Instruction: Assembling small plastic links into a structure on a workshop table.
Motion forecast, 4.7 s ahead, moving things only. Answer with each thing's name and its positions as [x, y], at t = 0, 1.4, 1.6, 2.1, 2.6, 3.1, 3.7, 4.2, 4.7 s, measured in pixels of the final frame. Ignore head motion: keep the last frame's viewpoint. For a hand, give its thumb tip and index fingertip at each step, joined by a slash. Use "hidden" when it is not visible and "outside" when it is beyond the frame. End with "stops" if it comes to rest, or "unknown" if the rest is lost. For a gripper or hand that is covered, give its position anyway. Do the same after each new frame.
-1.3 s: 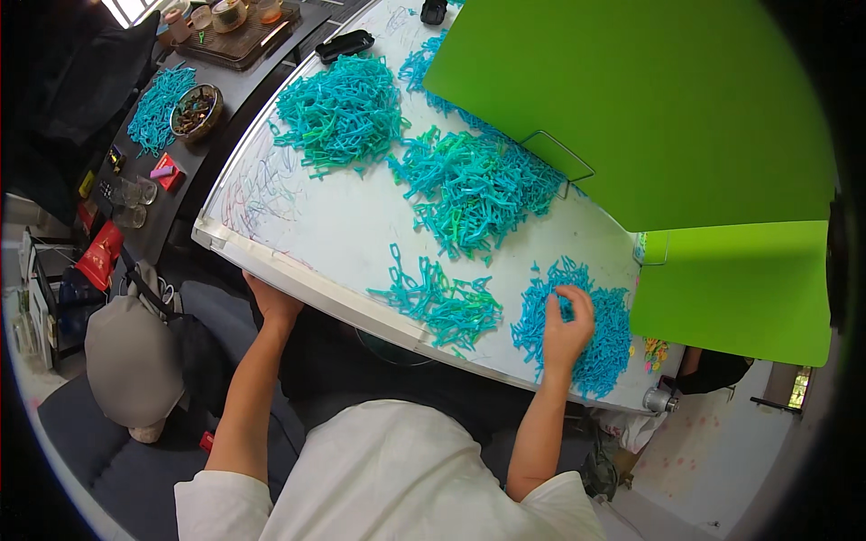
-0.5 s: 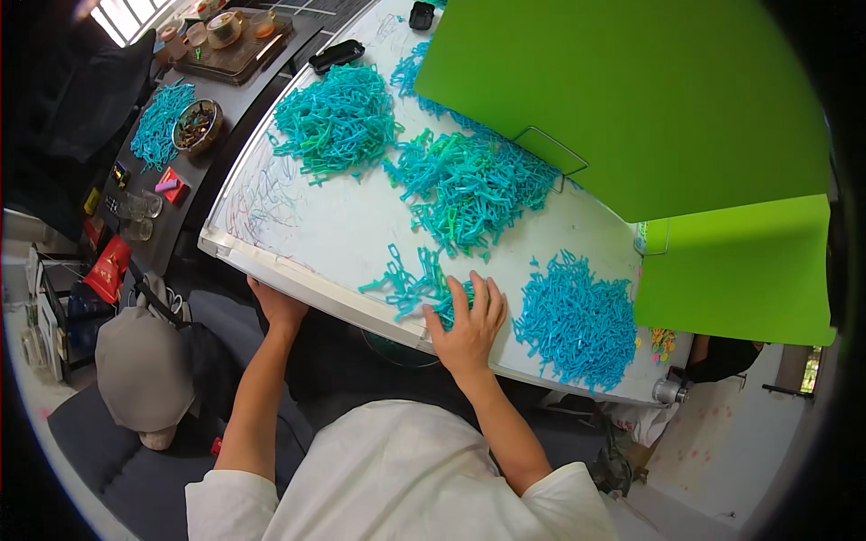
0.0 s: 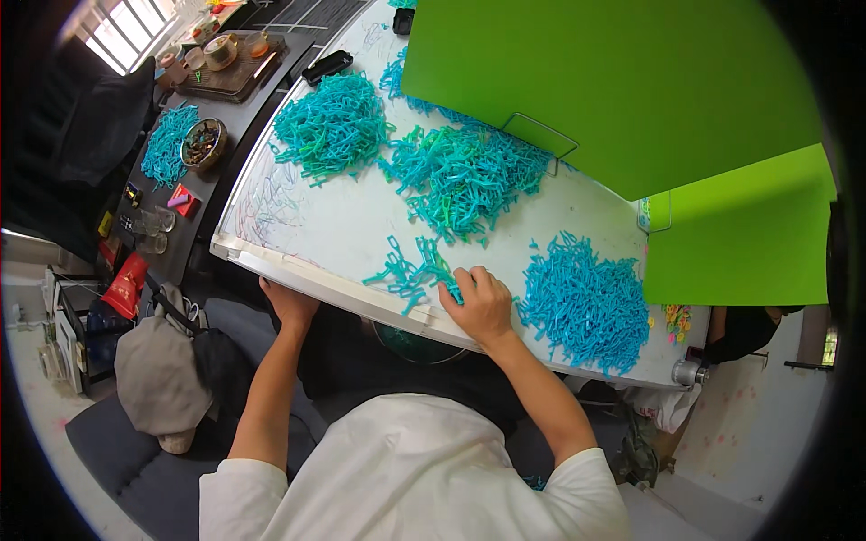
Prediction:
small bunch of teal and green plastic links: [422, 275] [449, 289] [444, 286] [452, 285] [461, 299] [470, 291] [471, 335] [461, 337] [461, 347]
left hand: [320, 275]/[304, 256] [458, 333]/[472, 316] [447, 338]/[458, 318] [433, 308]/[420, 264] [453, 326]/[455, 270] [474, 310]/[462, 263] [453, 348]/[473, 315] [435, 368]/[460, 357] [440, 341]/[458, 328]
right hand: [449, 286]/[462, 275] [415, 323]/[424, 303] [426, 336]/[431, 321] [497, 320]/[508, 301] [464, 306]/[464, 287] [466, 273]/[473, 254] [462, 330]/[467, 314] [463, 363]/[462, 354] [462, 349]/[467, 330]

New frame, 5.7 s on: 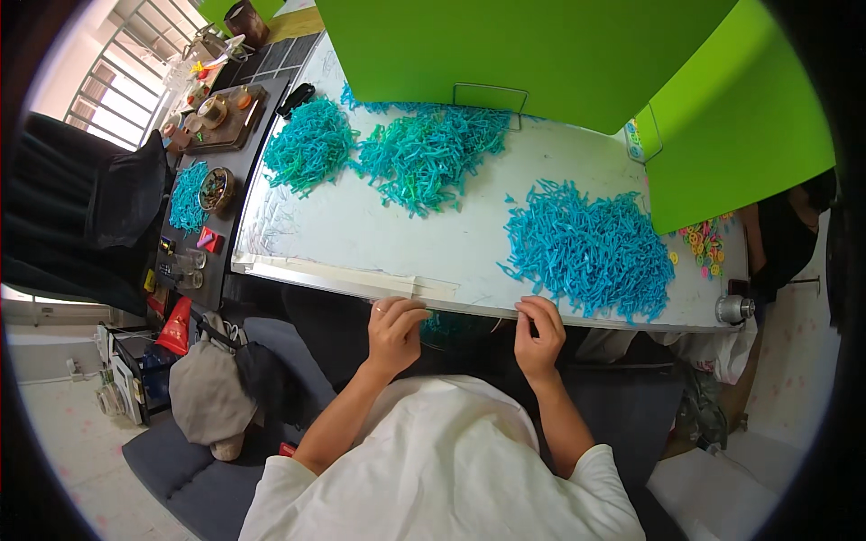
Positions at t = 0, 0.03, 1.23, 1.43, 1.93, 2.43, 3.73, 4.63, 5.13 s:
batch of mixed blue and green plastic links: hidden hidden [410, 170] [414, 172] [414, 223] [411, 216] [394, 211] [388, 214] [382, 221]
handful of blue plastic links: hidden hidden hidden hidden hidden hidden hidden [459, 247] [442, 244]
left hand: [417, 317]/[427, 313] [414, 316]/[423, 312] [456, 197]/[434, 155] [453, 191]/[437, 156] [425, 235]/[418, 216] [438, 223]/[434, 198] [432, 264]/[436, 245] [387, 255]/[392, 244] [340, 244]/[342, 234]
right hand: [522, 311]/[519, 306] [524, 310]/[522, 305] [513, 314]/[507, 313] [522, 311]/[516, 310] [521, 314]/[514, 313] [506, 323]/[498, 322] [465, 246]/[466, 231] [455, 254]/[458, 245] [435, 255]/[439, 239]

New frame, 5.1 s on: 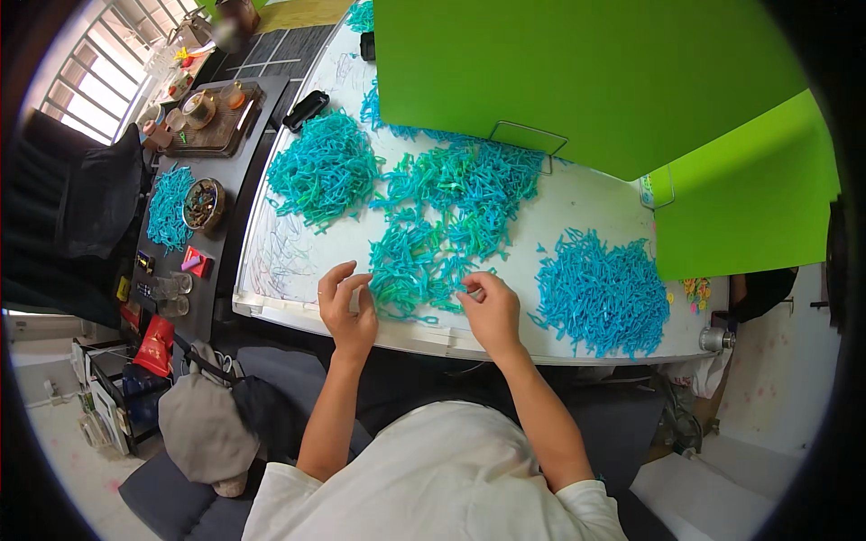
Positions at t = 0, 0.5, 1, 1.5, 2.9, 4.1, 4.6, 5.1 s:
handful of blue plastic links: [468, 288] [504, 286] [487, 290] [490, 291] [490, 289] [507, 292] [460, 310] [497, 299]
right hand: [461, 299]/[466, 283] [493, 289]/[494, 279] [474, 297]/[482, 281] [499, 290]/[493, 278] [490, 283]/[487, 281] [515, 276]/[505, 271] [450, 315]/[453, 308] [503, 295]/[488, 292]

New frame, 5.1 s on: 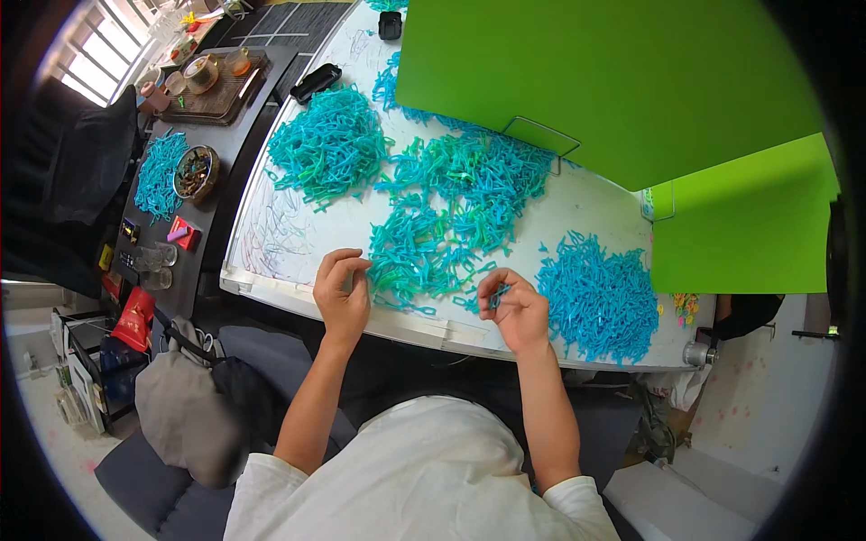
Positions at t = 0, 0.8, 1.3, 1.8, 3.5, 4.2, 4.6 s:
handful of blue plastic links: [498, 295] [476, 288] [478, 287] [452, 304] [473, 250] [464, 265] [494, 279]
right hand: [504, 291]/[489, 287] [467, 288]/[471, 280] [466, 290]/[471, 281] [448, 308]/[452, 301] [464, 252]/[468, 247] [461, 263]/[463, 265] [497, 265]/[490, 268]

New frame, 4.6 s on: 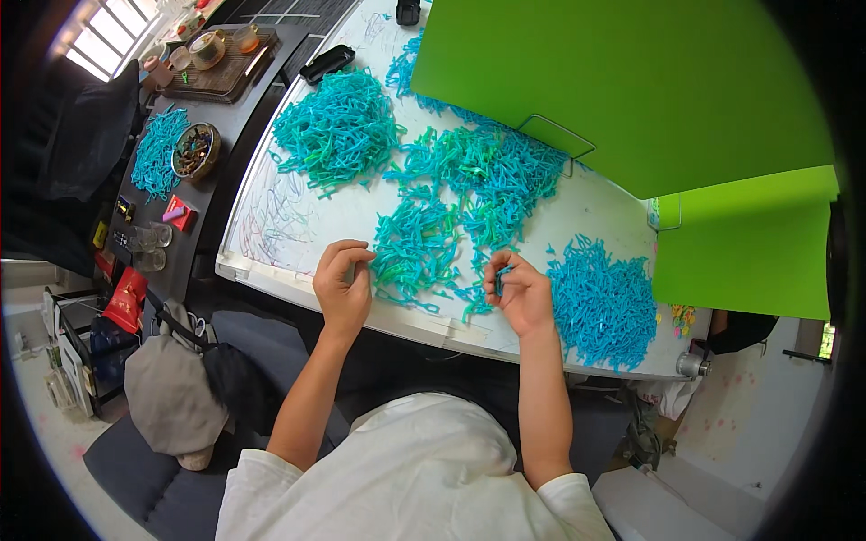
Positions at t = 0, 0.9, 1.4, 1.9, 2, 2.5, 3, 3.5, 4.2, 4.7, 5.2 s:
handful of blue plastic links: [501, 279] [528, 285] [484, 268] [516, 278] [524, 278] [466, 264] [475, 278] [470, 295] [479, 292] [460, 289] [439, 266]
left hand: [362, 263]/[370, 256] [362, 263]/[369, 256] [363, 264]/[370, 257] [363, 264]/[370, 256] [363, 264]/[370, 256] [364, 264]/[372, 256] [363, 262]/[370, 256] [362, 265]/[369, 257] [394, 294]/[402, 279] [388, 295]/[393, 290] [381, 285]/[384, 273]
right hand: [504, 265]/[497, 267] [527, 269]/[516, 266] [469, 266]/[476, 262] [503, 264]/[499, 263] [497, 266]/[497, 264] [458, 266]/[462, 257] [462, 282]/[470, 271] [454, 299]/[457, 285] [468, 292]/[470, 279] [451, 288]/[451, 279] [428, 267]/[434, 255]

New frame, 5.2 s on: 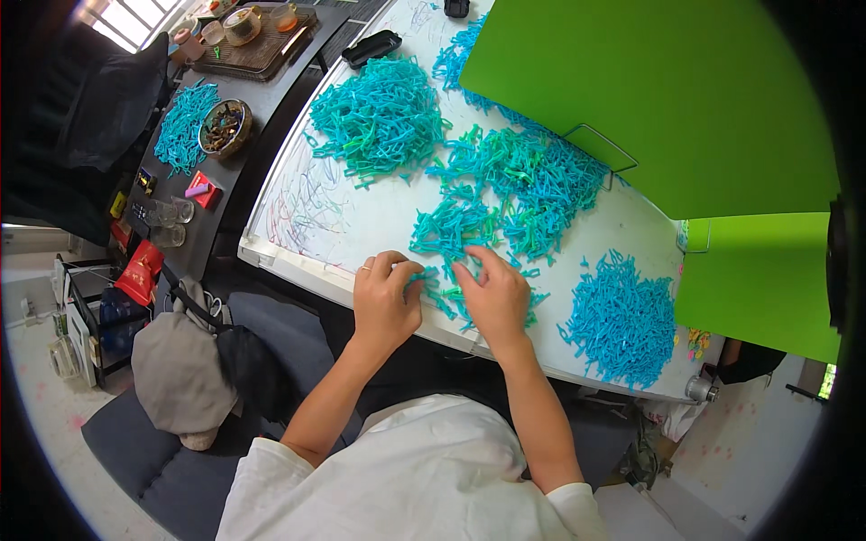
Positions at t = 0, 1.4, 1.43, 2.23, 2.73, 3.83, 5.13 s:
handful of blue plastic links: [474, 268] [491, 306] [493, 307] [496, 306] [490, 323] [505, 327] [526, 308]
single teal plastic link: [422, 276] [439, 284] [441, 285] [452, 292] [463, 309] hidden hidden
left hand: [413, 282]/[418, 270] [425, 285]/[424, 286] [425, 286]/[424, 287] [437, 287]/[430, 287] [450, 299]/[454, 312] [409, 282]/[417, 275] [446, 265]/[443, 252]
right hand: [463, 268]/[470, 257] [468, 301]/[468, 293] [467, 301]/[467, 293] [471, 301]/[475, 290] [460, 319]/[464, 306] [515, 308]/[506, 305] [535, 297]/[524, 300]

